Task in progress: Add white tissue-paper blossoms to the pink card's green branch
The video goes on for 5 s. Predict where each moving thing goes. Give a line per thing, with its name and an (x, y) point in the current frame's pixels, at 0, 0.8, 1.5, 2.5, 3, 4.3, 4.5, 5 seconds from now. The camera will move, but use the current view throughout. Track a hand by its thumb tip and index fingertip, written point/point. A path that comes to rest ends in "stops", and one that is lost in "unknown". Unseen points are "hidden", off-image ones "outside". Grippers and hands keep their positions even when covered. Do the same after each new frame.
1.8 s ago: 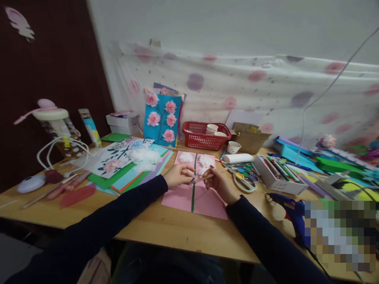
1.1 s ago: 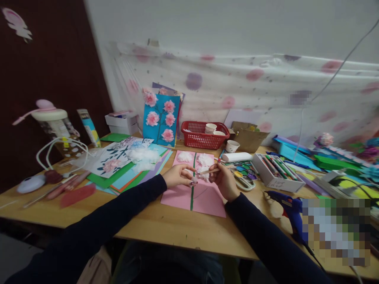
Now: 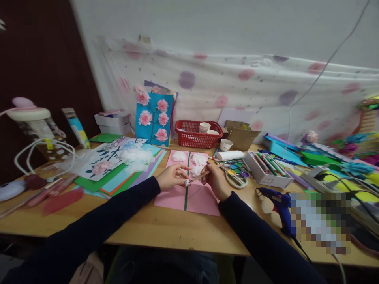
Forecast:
wooden craft stick: (201, 176) (201, 173) (198, 174) (189, 172) (191, 172) (214, 172) (211, 173) (212, 166)
small white tissue-paper piece: (188, 181) (180, 172) (180, 177) hidden hidden hidden hidden hidden
left hand: (190, 185)/(189, 171) (182, 173)/(182, 160) (176, 177)/(184, 166) (176, 192)/(177, 160) (175, 192)/(176, 160) (158, 155)/(162, 149) (152, 161)/(157, 146) (162, 155)/(159, 141)
right hand: (207, 164)/(203, 173) (195, 170)/(196, 175) (197, 169)/(194, 176) (184, 170)/(184, 178) (188, 167)/(187, 175) (209, 168)/(204, 172) (206, 170)/(201, 172) (210, 161)/(205, 168)

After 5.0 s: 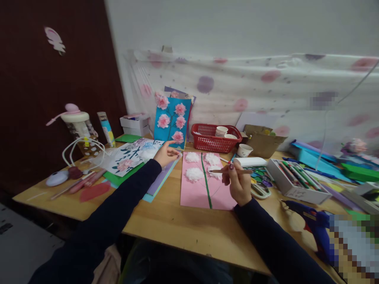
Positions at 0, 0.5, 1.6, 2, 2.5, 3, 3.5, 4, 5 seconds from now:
wooden craft stick: (231, 171) (220, 171) (215, 175) (215, 175) (215, 175) (225, 171) (213, 175) (217, 175) (210, 177)
small white tissue-paper piece: (178, 154) (199, 175) (201, 178) (200, 180) (200, 181) (195, 172) (196, 178) (197, 178) hidden
left hand: (178, 157)/(176, 143) (200, 174)/(197, 162) (202, 184)/(200, 169) (201, 183)/(200, 171) (202, 182)/(200, 167) (196, 174)/(194, 162) (197, 178)/(195, 161) (196, 178)/(199, 162) (194, 192)/(192, 160)
right hand: (230, 166)/(223, 173) (221, 164)/(215, 172) (222, 165)/(216, 172) (225, 164)/(220, 173) (222, 165)/(217, 174) (229, 164)/(220, 172) (214, 169)/(207, 176) (220, 168)/(211, 176) (206, 176)/(203, 180)

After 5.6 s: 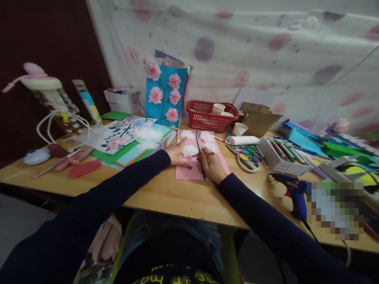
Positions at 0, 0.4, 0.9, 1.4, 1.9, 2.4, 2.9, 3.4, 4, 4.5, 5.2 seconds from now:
wooden craft stick: (204, 155) (203, 154) (204, 155) (212, 151) (219, 148) (215, 144) (218, 146) (209, 149) (211, 149) (212, 149) (210, 152)
small white tissue-paper piece: hidden hidden hidden hidden hidden (181, 130) (193, 148) (195, 150) (197, 151) (196, 150) (197, 155)
left hand: (190, 167)/(187, 137) (190, 167)/(186, 137) (191, 168)/(187, 137) (192, 167)/(189, 141) (162, 129)/(164, 122) (181, 130)/(182, 122) (194, 147)/(193, 139) (192, 149)/(192, 141) (193, 149)/(193, 145) (195, 151)/(191, 143) (200, 157)/(198, 154)
right hand: (201, 153)/(199, 157) (200, 152)/(197, 157) (202, 150)/(198, 156) (213, 146)/(205, 154) (220, 143)/(211, 151) (221, 138)/(212, 144) (219, 140)/(212, 147) (213, 142)/(205, 149) (214, 142)/(207, 149) (220, 140)/(214, 148) (217, 142)/(212, 150)

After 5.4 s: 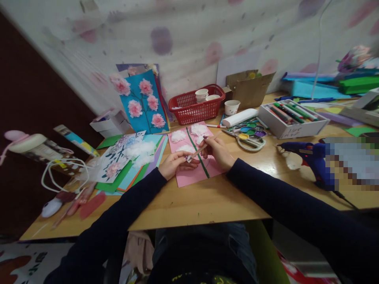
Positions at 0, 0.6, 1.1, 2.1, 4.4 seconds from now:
wooden craft stick: (200, 150) (208, 141) (209, 140) (202, 144) (196, 159)
small white tissue-paper piece: (189, 159) (178, 151) (191, 151) (190, 152) hidden
left hand: (192, 158)/(193, 157) (182, 151)/(178, 149) (194, 148)/(191, 146) (190, 154)/(187, 147) (187, 167)/(177, 140)
right hand: (202, 138)/(201, 146) (210, 129)/(208, 140) (204, 136)/(201, 144) (198, 139)/(196, 147) (192, 159)/(193, 163)

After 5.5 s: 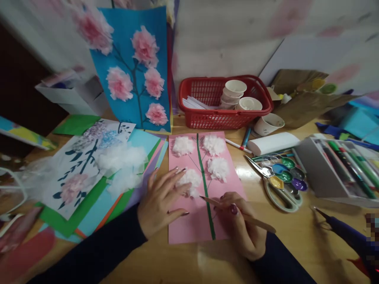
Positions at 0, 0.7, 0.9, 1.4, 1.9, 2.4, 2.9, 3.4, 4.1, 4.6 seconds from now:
wooden craft stick: (237, 214) (230, 208) (231, 211) (226, 208) (224, 202) (223, 205) (226, 203) (223, 216) (228, 211) (224, 207)
left hand: (187, 210)/(191, 186) (189, 211)/(185, 171) (189, 210)/(185, 171) (190, 211)/(181, 165) (192, 213)/(181, 162) (192, 210)/(181, 163) (192, 214)/(186, 166) stops
right hand: (233, 210)/(219, 210) (222, 206)/(211, 200) (224, 209)/(213, 203) (214, 202)/(206, 196) (209, 196)/(201, 192) (211, 199)/(201, 194) (213, 198)/(204, 193) (208, 202)/(199, 196) (212, 198)/(204, 196) (211, 195)/(205, 197)

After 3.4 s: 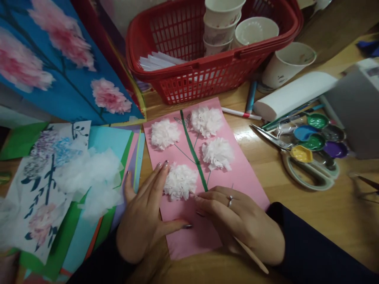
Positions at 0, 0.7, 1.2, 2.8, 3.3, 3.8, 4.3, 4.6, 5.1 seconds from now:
wooden craft stick: (232, 235) (239, 226) (232, 214) (225, 215) (250, 204) (329, 199) (341, 251) outside hidden
left hand: (190, 218)/(170, 167) (190, 219)/(170, 165) (192, 221)/(169, 165) (170, 214)/(176, 219) (179, 219)/(179, 189) (187, 221)/(170, 183) (188, 221)/(179, 186) (191, 225)/(165, 179) (238, 273)/(242, 239)
right hand: (208, 213)/(193, 208) (212, 209)/(201, 206) (211, 201)/(203, 203) (209, 208)/(198, 212) (236, 192)/(226, 200) (341, 206)/(297, 177) unknown

